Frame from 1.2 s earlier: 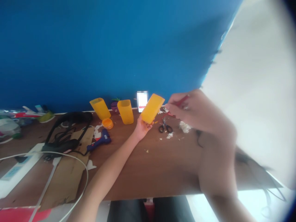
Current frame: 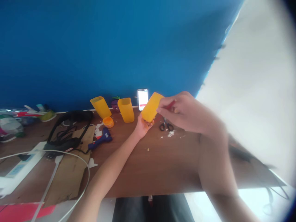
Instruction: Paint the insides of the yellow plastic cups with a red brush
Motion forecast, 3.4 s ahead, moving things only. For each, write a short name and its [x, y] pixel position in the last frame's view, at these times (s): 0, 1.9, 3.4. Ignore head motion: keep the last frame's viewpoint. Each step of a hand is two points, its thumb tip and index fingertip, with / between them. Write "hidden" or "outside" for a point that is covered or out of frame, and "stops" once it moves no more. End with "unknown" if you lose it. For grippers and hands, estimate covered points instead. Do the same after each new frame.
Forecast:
yellow plastic cup: [152, 107] [145, 106] [147, 107]
red paintbrush: [164, 110] [175, 93] [186, 85]
left hand: [141, 113]/[149, 113] [134, 113]/[146, 112] [148, 119]/[147, 114]
right hand: [159, 107]/[169, 119] [173, 92]/[173, 100] [208, 83]/[205, 90]

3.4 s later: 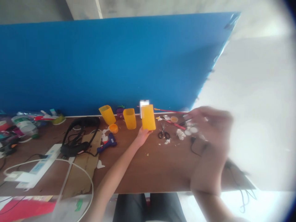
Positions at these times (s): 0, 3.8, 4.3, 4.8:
yellow plastic cup: [148, 118] [147, 126] [147, 125] [147, 122]
red paintbrush: [178, 112] hidden [198, 107] [182, 115]
left hand: [149, 129]/[149, 123] [154, 131]/[153, 123] [147, 126]/[145, 123] [148, 118]/[147, 118]

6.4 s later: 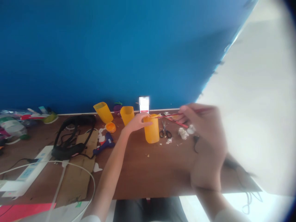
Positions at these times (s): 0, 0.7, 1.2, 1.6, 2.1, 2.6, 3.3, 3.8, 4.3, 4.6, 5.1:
red paintbrush: [180, 113] [185, 109] [181, 108] [182, 109] [184, 109] [187, 109] [185, 111] [184, 110] [181, 111] stops
left hand: [152, 123]/[151, 118] [153, 125]/[151, 119] [154, 123]/[152, 120] [153, 123]/[153, 119] [154, 125]/[153, 120] [154, 124]/[152, 120] [154, 120]/[152, 122] [156, 126]/[154, 120] [156, 128]/[153, 118] [156, 131]/[155, 118] [157, 130]/[156, 116]
right hand: [181, 108]/[179, 114] [187, 99]/[185, 109] [184, 99]/[182, 108] [184, 100]/[183, 108] [188, 98]/[186, 108] [192, 100]/[190, 110] [189, 101]/[189, 110] [187, 100]/[186, 109] [182, 102]/[184, 110] stops

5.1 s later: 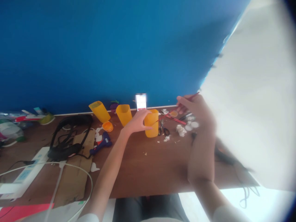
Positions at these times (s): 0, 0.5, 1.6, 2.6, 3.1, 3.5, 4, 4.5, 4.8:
left hand: [153, 128]/[153, 114] [153, 124]/[152, 114] [153, 126]/[152, 115] [152, 121]/[151, 116] [152, 129]/[151, 115] [153, 124]/[150, 114] stops

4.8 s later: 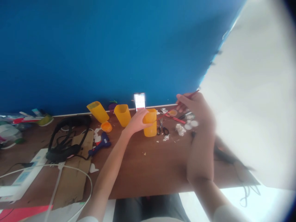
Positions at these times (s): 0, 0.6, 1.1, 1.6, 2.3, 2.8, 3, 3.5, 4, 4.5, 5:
left hand: [153, 124]/[151, 115] [150, 129]/[150, 115] [150, 120]/[150, 116] [150, 117]/[150, 116] [154, 120]/[150, 116] [152, 121]/[150, 115] [151, 121]/[150, 114] [149, 124]/[150, 115] [152, 123]/[151, 114] [151, 121]/[149, 113] [150, 122]/[150, 114]
right hand: [177, 96]/[177, 104] [180, 93]/[180, 102] [182, 92]/[181, 101] [183, 98]/[183, 101] [180, 100]/[180, 104] [180, 99]/[180, 104] [180, 100]/[180, 104] [181, 99]/[181, 103] [182, 97]/[182, 104] stops

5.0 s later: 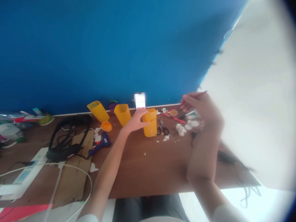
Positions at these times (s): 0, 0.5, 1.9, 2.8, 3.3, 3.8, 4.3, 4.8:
red paintbrush: [180, 104] [180, 103] [181, 103] [184, 106] [182, 107] [182, 107] [181, 108] [183, 109]
right hand: [183, 96]/[182, 102] [182, 97]/[182, 102] [182, 98]/[182, 101] [186, 104]/[185, 100] [185, 103]/[183, 101] [185, 104]/[183, 101] [184, 104]/[181, 103] [186, 107]/[183, 103]

